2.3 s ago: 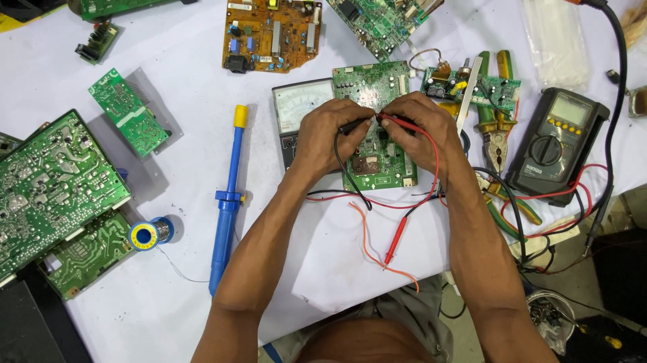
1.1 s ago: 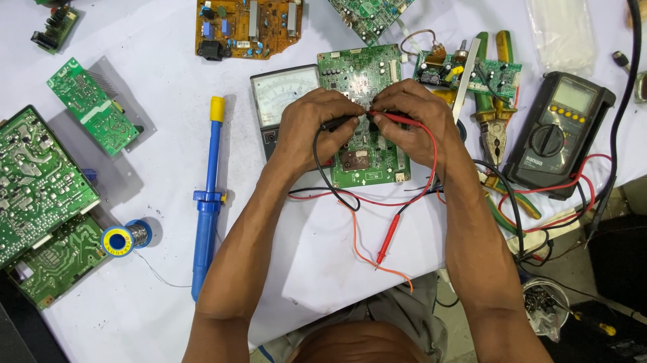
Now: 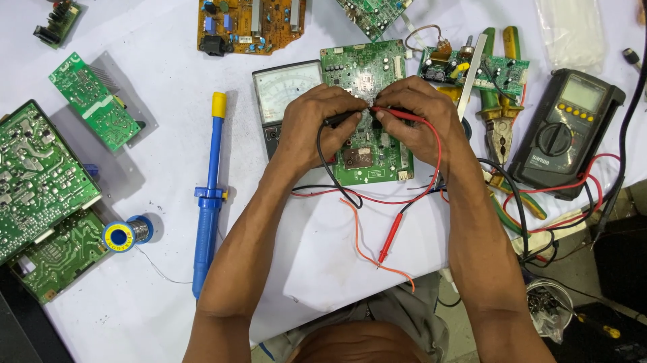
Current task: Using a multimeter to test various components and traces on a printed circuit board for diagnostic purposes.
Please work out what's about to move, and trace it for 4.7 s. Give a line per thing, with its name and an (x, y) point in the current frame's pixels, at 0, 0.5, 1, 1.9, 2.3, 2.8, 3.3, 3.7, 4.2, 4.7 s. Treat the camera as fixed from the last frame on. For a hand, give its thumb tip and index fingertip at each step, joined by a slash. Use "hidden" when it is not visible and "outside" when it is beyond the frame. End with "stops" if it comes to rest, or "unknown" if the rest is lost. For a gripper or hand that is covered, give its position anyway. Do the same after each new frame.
left hand: (361, 114)/(367, 107) (359, 112)/(366, 105) (359, 110)/(366, 101) (362, 112)/(370, 104) (363, 112)/(370, 105) (362, 114)/(369, 106) (361, 116)/(369, 108) (361, 117)/(370, 110) (357, 129)/(368, 123) (361, 132)/(363, 127)
right hand: (378, 113)/(376, 104) (379, 111)/(377, 102) (377, 114)/(376, 101) (381, 110)/(378, 101) (381, 109)/(380, 101) (379, 112)/(378, 101) (380, 111)/(380, 102) (380, 114)/(378, 106) (380, 127)/(378, 120) (381, 130)/(377, 121)

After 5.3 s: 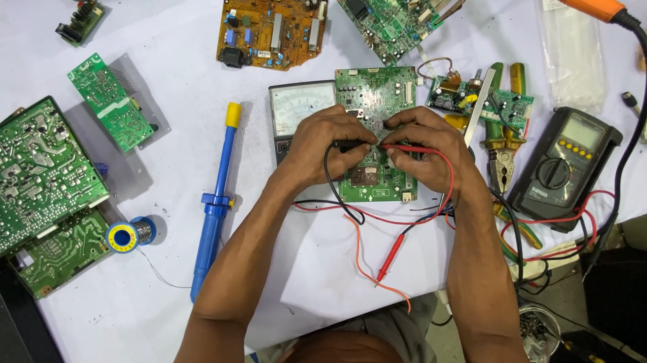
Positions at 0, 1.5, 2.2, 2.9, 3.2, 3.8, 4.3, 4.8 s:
left hand: (369, 149)/(374, 144) (374, 150)/(375, 144) (373, 151)/(375, 146) (372, 135)/(378, 130) (372, 135)/(379, 130) (372, 136)/(378, 131) (375, 133)/(381, 126) (374, 133)/(382, 127)
right hand: (388, 151)/(386, 143) (390, 147)/(387, 140) (389, 151)/(387, 144) (390, 136)/(388, 127) (390, 135)/(387, 128) (388, 137)/(388, 127) (393, 133)/(390, 122) (393, 134)/(390, 125)

